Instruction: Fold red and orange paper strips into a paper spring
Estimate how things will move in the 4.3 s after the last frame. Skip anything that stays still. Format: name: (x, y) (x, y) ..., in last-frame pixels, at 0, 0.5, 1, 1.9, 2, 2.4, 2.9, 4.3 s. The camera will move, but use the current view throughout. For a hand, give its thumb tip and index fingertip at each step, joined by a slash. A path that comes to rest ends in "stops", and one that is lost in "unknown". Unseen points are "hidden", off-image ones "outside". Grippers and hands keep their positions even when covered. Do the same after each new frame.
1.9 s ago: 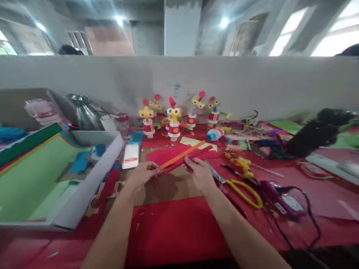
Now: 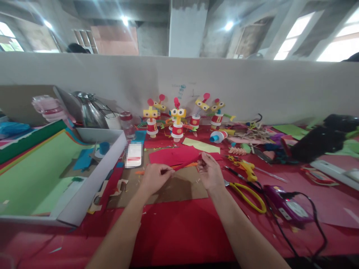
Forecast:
red paper strip: (177, 168) (181, 165) (194, 162) (187, 163) (186, 163) (188, 163) (185, 163) (179, 169)
left hand: (173, 170)/(175, 174) (173, 171)/(175, 170) (169, 170)/(173, 166) (162, 163)/(165, 161) (163, 163)/(165, 161) (166, 164)/(166, 166) (164, 165)/(168, 163) (169, 179)/(169, 179)
right hand: (201, 154)/(203, 155) (190, 158)/(192, 156) (189, 160)/(187, 169) (191, 159)/(188, 166) (191, 160)/(189, 166) (191, 159)/(188, 161) (191, 158)/(189, 158) (194, 157)/(196, 159)

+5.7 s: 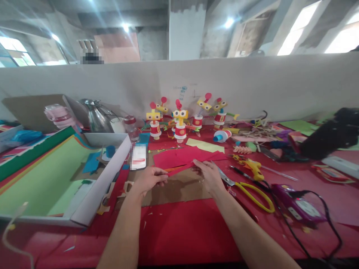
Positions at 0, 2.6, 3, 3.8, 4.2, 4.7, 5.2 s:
red paper strip: (178, 170) (165, 187) stops
yellow hot glue gun: (253, 167) (254, 166) (239, 194) (209, 186) (207, 182) (207, 179) (201, 184)
left hand: (169, 176)/(169, 176) (175, 183)/(176, 182) (176, 183)/(178, 183) (175, 183)/(176, 184) stops
right hand: (193, 159)/(193, 164) (244, 164)/(248, 165) (226, 199)/(224, 194) (202, 189)/(206, 202) (202, 187)/(206, 195) (203, 186)/(206, 187) (197, 189)/(201, 188)

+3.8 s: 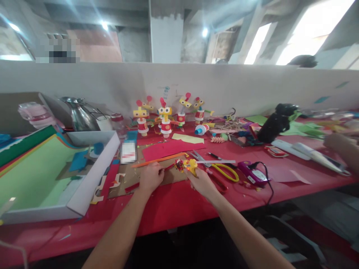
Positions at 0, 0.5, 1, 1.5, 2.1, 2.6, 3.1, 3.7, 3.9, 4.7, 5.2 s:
red paper strip: (154, 175) (154, 175) (154, 175) (154, 176) (155, 175) (155, 175) (156, 164) (155, 165) (155, 161) (176, 188) (174, 190)
yellow hot glue gun: (190, 166) (189, 163) (189, 162) (184, 165) (220, 142) (226, 154) stops
left hand: (163, 169)/(164, 171) (163, 170)/(165, 171) (163, 170)/(165, 170) (161, 171)/(164, 171) (162, 172)/(164, 173) (162, 173)/(165, 174) (158, 161)/(160, 160) (156, 162)/(158, 162) (154, 160)/(157, 158) (164, 161)/(166, 165) (158, 161)/(154, 164)
right hand: (185, 169)/(189, 179) (185, 168)/(188, 175) (186, 168)/(189, 170) (182, 171)/(185, 171) (213, 144)/(212, 150) (224, 147)/(228, 147) (167, 160)/(168, 159) (187, 149)/(188, 150) (179, 153)/(177, 156) (167, 164)/(167, 168) (162, 174)/(164, 180)

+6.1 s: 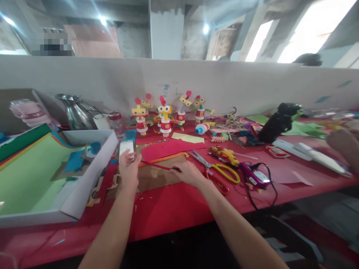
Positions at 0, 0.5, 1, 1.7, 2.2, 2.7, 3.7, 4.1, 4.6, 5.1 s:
red paper strip: (165, 168) (162, 169) (161, 171) (161, 173) (159, 173) (158, 172) (160, 172) (160, 172) (155, 174) (155, 174)
yellow hot glue gun: (228, 155) (228, 155) (228, 155) (232, 148) (204, 161) (182, 169) (193, 161) (196, 160) (188, 162) (178, 167)
left hand: (141, 155)/(134, 149) (160, 170)/(164, 169) (161, 169)/(162, 170) (159, 174)/(161, 170) (157, 174)/(160, 172) (157, 173)/(159, 172) (158, 174)/(159, 172) (159, 174)/(160, 172) (152, 178)/(157, 173) (151, 178)/(154, 175)
right hand: (171, 170)/(170, 172) (169, 168)/(166, 167) (225, 152)/(228, 150) (226, 148)/(230, 151) (200, 165)/(201, 161) (182, 176)/(184, 168) (193, 166)/(196, 161) (196, 165)/(200, 159) (191, 169)/(195, 161) (181, 174)/(184, 166)

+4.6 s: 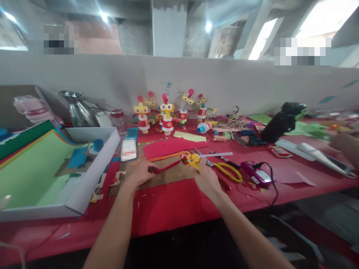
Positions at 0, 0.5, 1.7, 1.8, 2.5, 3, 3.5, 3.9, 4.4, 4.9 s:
red paper strip: (157, 172) (157, 172) (160, 166) (160, 162) (162, 165) (176, 159) (173, 154) (175, 154) (178, 154) (171, 155)
yellow hot glue gun: (192, 160) (182, 165) (231, 147) (233, 151) stops
left hand: (154, 175)/(160, 171) (154, 175)/(156, 172) (155, 167)/(156, 168) (156, 164)/(157, 165) (159, 165)/(159, 165) (159, 161)/(162, 161) (154, 159)/(158, 157) (156, 159)/(161, 157) (150, 156)/(151, 154) (163, 154)/(162, 156)
right hand: (193, 167)/(198, 159) (183, 172)/(187, 164) (229, 145)/(236, 145) (221, 146)/(225, 144) (184, 152)/(185, 155) (171, 162)/(173, 164) (199, 148)/(201, 149) (181, 157)/(181, 158) (190, 152)/(191, 151) (183, 155)/(183, 155)

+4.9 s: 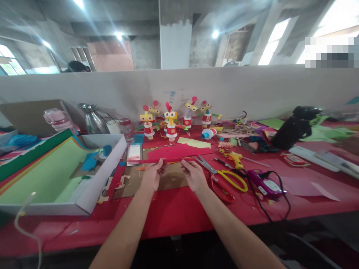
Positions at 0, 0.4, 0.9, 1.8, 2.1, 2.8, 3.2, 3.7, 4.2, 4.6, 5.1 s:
red paper strip: (171, 161) (160, 165) (159, 166) (177, 145) (171, 146) (147, 160) (141, 160) (139, 160) (136, 168) stops
orange paper strip: (167, 164) (167, 164) (167, 164) (165, 164) (159, 145) (190, 155) (186, 148) (166, 142) stops
left hand: (164, 160)/(163, 162) (159, 162)/(159, 163) (157, 162)/(154, 164) (152, 168)/(155, 169) (160, 162)/(159, 161) (169, 169)/(170, 171) (170, 169)/(170, 167) (167, 163)/(165, 157) (169, 166)/(168, 161) stops
right hand: (183, 162)/(184, 161) (186, 160)/(182, 168) (171, 175)/(172, 180) (186, 162)/(185, 163) (180, 164)/(179, 168) (172, 170)/(175, 172) (171, 169)/(174, 170) (166, 167)/(168, 167) (170, 169)/(171, 166) stops

